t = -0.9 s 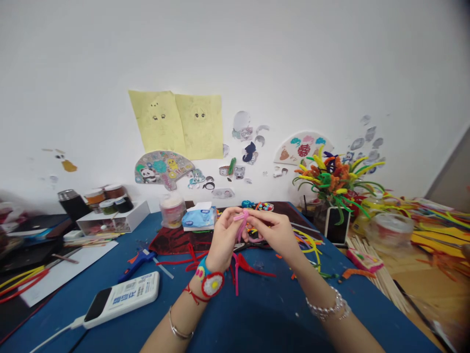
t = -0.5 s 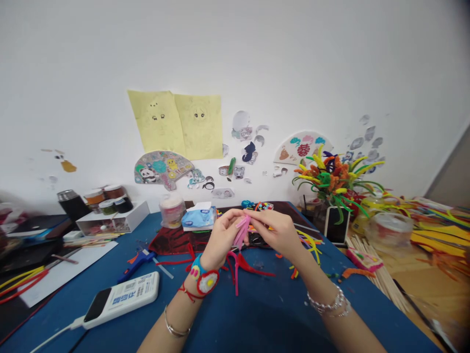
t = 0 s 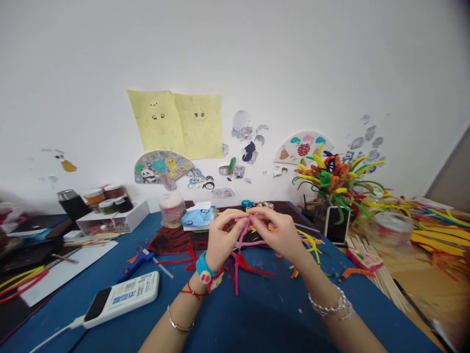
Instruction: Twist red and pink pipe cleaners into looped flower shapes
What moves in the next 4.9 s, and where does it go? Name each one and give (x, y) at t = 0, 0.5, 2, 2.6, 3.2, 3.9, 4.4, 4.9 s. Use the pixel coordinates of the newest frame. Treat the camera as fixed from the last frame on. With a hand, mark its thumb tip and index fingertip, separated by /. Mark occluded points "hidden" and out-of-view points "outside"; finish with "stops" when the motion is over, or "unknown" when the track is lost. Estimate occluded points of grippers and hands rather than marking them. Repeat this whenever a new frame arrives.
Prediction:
looped pink pipe cleaner bundle: (245, 227) (244, 231) (232, 244) (232, 241) (246, 219) (245, 215) (242, 217) (238, 219)
left hand: (246, 220)/(250, 217) (243, 218)/(242, 221) (220, 204)/(217, 209) (215, 203)/(212, 209) (243, 221)/(250, 220) (242, 217)/(244, 219) (237, 218)/(242, 211) (237, 214)/(234, 219)
right hand: (254, 220)/(248, 212) (248, 223)/(245, 223) (234, 238)/(234, 237) (236, 238)/(237, 241) (247, 224)/(244, 223) (245, 222)/(241, 223) (243, 223)/(238, 228) (243, 223)/(237, 231)

